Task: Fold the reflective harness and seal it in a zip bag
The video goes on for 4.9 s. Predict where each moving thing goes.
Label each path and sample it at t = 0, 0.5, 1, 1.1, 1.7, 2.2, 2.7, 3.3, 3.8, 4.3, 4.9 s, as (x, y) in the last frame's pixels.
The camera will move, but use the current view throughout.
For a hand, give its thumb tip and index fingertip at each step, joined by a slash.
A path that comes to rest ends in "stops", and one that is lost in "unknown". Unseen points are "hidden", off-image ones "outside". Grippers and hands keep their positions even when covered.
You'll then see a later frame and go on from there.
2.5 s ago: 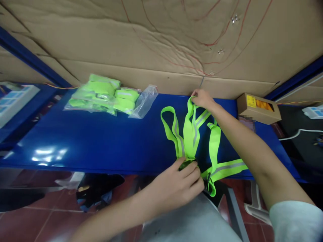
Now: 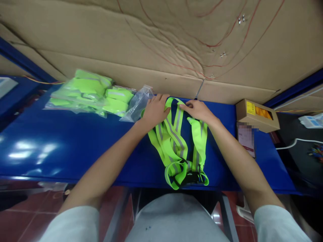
neon green reflective harness with black buckle: (179, 143) (181, 140) (181, 137) (182, 134) (182, 136) (184, 136) (184, 133) (185, 130) stops
left hand: (168, 106)/(169, 96) (167, 116)/(168, 113) (167, 124)/(172, 119) (167, 122)/(170, 115) (163, 122)/(166, 117) (165, 115)/(163, 112) (171, 121)/(175, 114) (185, 122)/(181, 109) (168, 126)/(169, 120) (180, 139)/(179, 125) (162, 147)/(169, 137)
right hand: (179, 105)/(184, 107) (180, 104)/(181, 97) (197, 98)/(192, 91) (195, 93)/(195, 84) (180, 134)/(176, 121) (199, 120)/(203, 112) (193, 120)/(195, 109) (190, 118)/(194, 107) (212, 126)/(207, 118) (198, 147)/(198, 132) (203, 172)/(198, 162)

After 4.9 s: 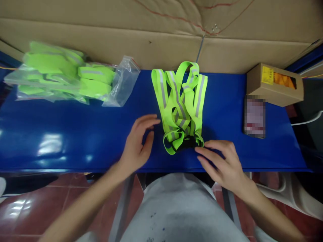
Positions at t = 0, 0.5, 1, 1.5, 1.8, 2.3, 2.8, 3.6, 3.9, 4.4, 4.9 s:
neon green reflective harness with black buckle: (182, 110) (182, 108) (183, 110) (186, 115) (186, 116) (185, 116) (182, 112) (182, 110) (184, 111) (183, 112) (182, 107)
left hand: (153, 133)/(160, 121) (183, 123)/(184, 124) (164, 121)/(168, 112) (169, 121)/(169, 111) (167, 118)/(177, 112) (200, 132)/(198, 132) (199, 125)/(198, 123) (191, 120)/(203, 124) (179, 129)/(190, 129) (179, 127)/(181, 128) (177, 122)/(178, 124)
right hand: (202, 157)/(194, 148) (189, 153)/(182, 150) (189, 155)/(181, 150) (191, 161)/(184, 156) (192, 162)/(187, 156) (192, 166)/(186, 161) (192, 156)/(185, 149) (191, 162)/(184, 157) (192, 166)/(185, 160) (183, 141)/(181, 128) (177, 132)/(179, 132)

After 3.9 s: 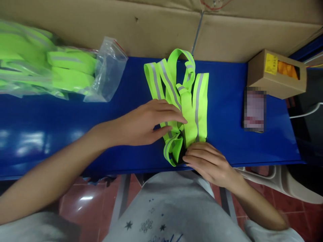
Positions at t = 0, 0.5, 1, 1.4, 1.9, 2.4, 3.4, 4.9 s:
neon green reflective harness with black buckle: (181, 106) (179, 107) (178, 102) (179, 100) (179, 103) (181, 106) (179, 110) (174, 110)
left hand: (175, 127)/(187, 126) (175, 124)/(178, 126) (172, 118)/(174, 120) (165, 96)/(169, 98) (165, 86)/(170, 84) (172, 102)/(173, 96) (165, 105)/(171, 93) (191, 160)/(196, 158)
right hand: (190, 166)/(183, 161) (180, 139)/(177, 125) (173, 130)/(176, 129) (172, 137)/(175, 135) (170, 145)/(174, 142) (175, 160)/(165, 150) (214, 113)/(210, 103) (177, 131)/(187, 130)

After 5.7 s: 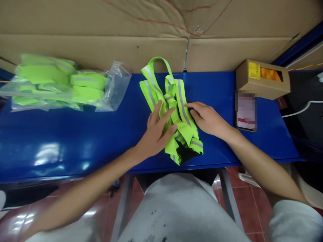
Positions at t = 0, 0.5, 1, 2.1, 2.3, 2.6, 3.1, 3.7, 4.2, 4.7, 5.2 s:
neon green reflective harness with black buckle: (174, 116) (172, 110) (169, 111) (165, 117) (165, 118) (163, 119) (171, 116) (173, 126) (173, 121) (174, 118) (174, 123)
left hand: (175, 127)/(175, 108) (177, 98)/(171, 79) (168, 102)/(173, 81) (168, 98)/(173, 86) (169, 99)/(174, 92) (172, 102)/(174, 94) (172, 96)/(177, 90) (178, 105)/(180, 100) (177, 105)/(180, 101) (178, 105)/(180, 100) (180, 107)/(182, 103)
right hand: (192, 109)/(184, 106) (180, 103)/(182, 95) (167, 110)/(171, 93) (169, 119)/(164, 100) (165, 123)/(162, 108) (176, 151)/(162, 134) (185, 169)/(172, 163) (185, 180)/(175, 177) (172, 158)/(169, 152) (176, 163)/(175, 155) (180, 178)/(173, 157)

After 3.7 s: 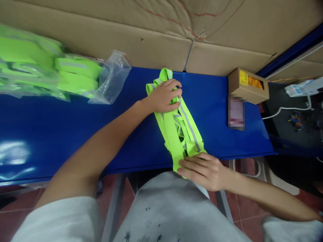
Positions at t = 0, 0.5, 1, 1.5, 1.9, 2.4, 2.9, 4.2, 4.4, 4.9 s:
neon green reflective harness with black buckle: (174, 122) (174, 117) (175, 115) (175, 120) (175, 119) (173, 116) (178, 118) (175, 114) stops
left hand: (179, 103)/(180, 98) (178, 103)/(180, 100) (179, 103)/(180, 99) (180, 105)/(182, 101) (180, 104)/(183, 101) (182, 96)/(181, 99) (186, 116)/(192, 113) (181, 113)/(185, 113) stops
right hand: (188, 173)/(178, 171) (176, 153)/(171, 148) (177, 158)/(176, 150) (181, 173)/(174, 152) (185, 163)/(174, 154) (177, 165)/(169, 151) (183, 168)/(173, 160) (175, 145)/(177, 146) (173, 141)/(176, 138) (173, 139)/(173, 136)

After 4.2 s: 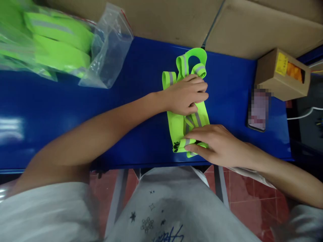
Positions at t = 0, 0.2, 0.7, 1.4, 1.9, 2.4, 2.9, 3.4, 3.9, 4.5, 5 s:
neon green reflective harness with black buckle: (187, 108) (187, 107) (186, 104) (186, 105) (186, 99) (186, 98) (184, 98) (184, 96) (185, 102) (185, 108) (185, 112)
left hand: (194, 105)/(198, 106) (194, 104)/(199, 105) (194, 104)/(199, 106) (194, 103)/(198, 105) (196, 104)/(199, 105) (201, 96)/(199, 96) (198, 90)/(198, 90) (202, 92)/(201, 91) (204, 91)/(200, 94) (202, 95)/(201, 96) (200, 98)/(202, 98)
right hand: (186, 146)/(187, 146) (183, 142)/(186, 137) (183, 138)/(183, 135) (183, 143)/(178, 130) (182, 133)/(180, 121) (180, 109)/(176, 107) (180, 105)/(174, 101) (179, 130)/(174, 102) (183, 119)/(174, 109) (180, 117)/(171, 110) (179, 116)/(171, 107)

